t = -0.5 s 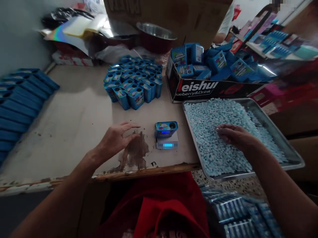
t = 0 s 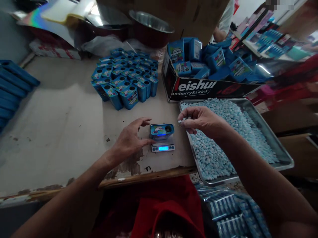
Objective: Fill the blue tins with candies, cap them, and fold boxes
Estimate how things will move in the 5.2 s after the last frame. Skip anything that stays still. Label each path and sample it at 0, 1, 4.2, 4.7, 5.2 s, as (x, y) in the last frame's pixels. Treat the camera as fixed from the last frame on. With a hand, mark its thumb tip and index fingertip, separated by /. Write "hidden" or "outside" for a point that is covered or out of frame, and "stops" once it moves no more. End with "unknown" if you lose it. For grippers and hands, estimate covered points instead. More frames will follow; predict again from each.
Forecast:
blue candy tin: (162, 131) (151, 118) hidden hidden (40, 74)
blue candy tin: (113, 97) (113, 97) (163, 129) stops
pinch of pale blue candies: (182, 122) (174, 125) hidden hidden hidden
left hand: (156, 140)/(152, 120) (155, 122)/(151, 115) unknown
right hand: (180, 124)/(180, 122) (172, 125)/(169, 119) (154, 135)/(171, 132) (204, 134)/(200, 127) unknown

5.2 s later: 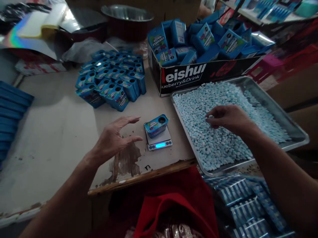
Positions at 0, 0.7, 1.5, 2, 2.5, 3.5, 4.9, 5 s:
left hand: (143, 138)/(138, 118) (145, 136)/(138, 119) (156, 123)/(156, 121) (151, 118)/(154, 112) (121, 125)/(122, 121) (146, 127)/(142, 116) (160, 117)/(158, 114) (156, 116)/(153, 112)

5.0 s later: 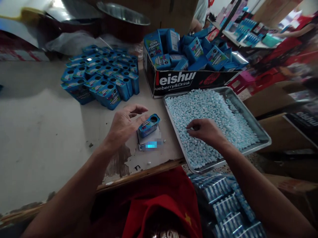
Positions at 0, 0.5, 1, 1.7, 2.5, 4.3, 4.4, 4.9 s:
left hand: (150, 115)/(148, 112) (131, 121)/(129, 116) (127, 128)/(125, 124) (149, 163)/(148, 164) (154, 134)/(153, 123) unknown
right hand: (189, 131)/(187, 130) (159, 120)/(152, 119) (172, 133)/(171, 135) (169, 145)/(172, 148) (152, 100)/(153, 101) (192, 133)/(187, 127) (193, 131)/(189, 129) (195, 127)/(196, 125)

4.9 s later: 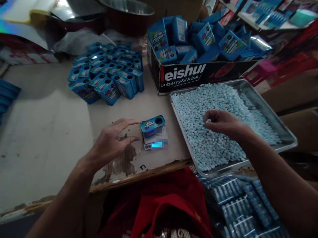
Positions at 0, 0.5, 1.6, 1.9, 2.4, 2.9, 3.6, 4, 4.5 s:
pinch of pale blue candies: (208, 120) (165, 115) hidden hidden hidden hidden hidden hidden hidden
left hand: (139, 137)/(140, 123) (145, 140)/(140, 120) (138, 135)/(134, 117) (141, 141)/(137, 120) (146, 138)/(143, 121) (141, 137)/(138, 118) (147, 144)/(145, 124) (153, 137)/(152, 119) (148, 135)/(145, 117)
right hand: (202, 126)/(203, 124) (165, 123)/(162, 121) (201, 132)/(198, 131) (206, 130)/(204, 129) (192, 127)/(192, 125) (167, 117)/(164, 108) (195, 134)/(191, 129) (201, 131)/(198, 131) (158, 125)/(155, 121)

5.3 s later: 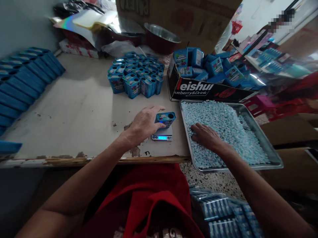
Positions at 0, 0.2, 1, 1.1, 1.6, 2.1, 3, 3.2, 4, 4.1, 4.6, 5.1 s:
pinch of pale blue candies: hidden (203, 126) (172, 111) (172, 111) (182, 110) (179, 112) hidden hidden hidden hidden hidden hidden
left hand: (163, 124)/(165, 109) (162, 122)/(164, 108) (154, 118)/(155, 106) (154, 118)/(155, 106) (157, 118)/(157, 106) (158, 119)/(160, 107) (156, 119)/(156, 106) (159, 118)/(159, 106) (158, 118)/(157, 107) (158, 117)/(158, 106) (155, 117)/(156, 106) (160, 118)/(161, 107)
right hand: (195, 136)/(192, 132) (199, 129)/(199, 128) (169, 114)/(170, 113) (169, 115)/(171, 113) (179, 112)/(184, 110) (177, 115)/(179, 114) (193, 127)/(192, 122) (199, 137)/(195, 133) (192, 116)/(192, 117) (183, 113)/(182, 113) (176, 113)/(168, 111) (197, 135)/(195, 135)

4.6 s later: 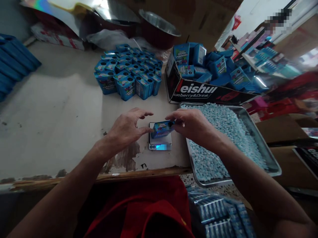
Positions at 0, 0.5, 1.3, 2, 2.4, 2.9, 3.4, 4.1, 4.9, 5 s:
blue candy tin: (162, 129) (162, 129) (166, 126) outside outside outside outside stops
blue candy tin: (144, 87) (144, 87) (144, 87) (142, 89) (142, 96) (141, 107) (142, 117) (166, 127) (168, 129) (168, 129)
left hand: (153, 128)/(153, 114) (158, 130)/(159, 116) (166, 128)/(169, 120) outside outside unknown
right hand: (177, 123)/(168, 121) (198, 144)/(195, 143) (176, 120)/(171, 118) (139, 86)/(143, 87) unknown

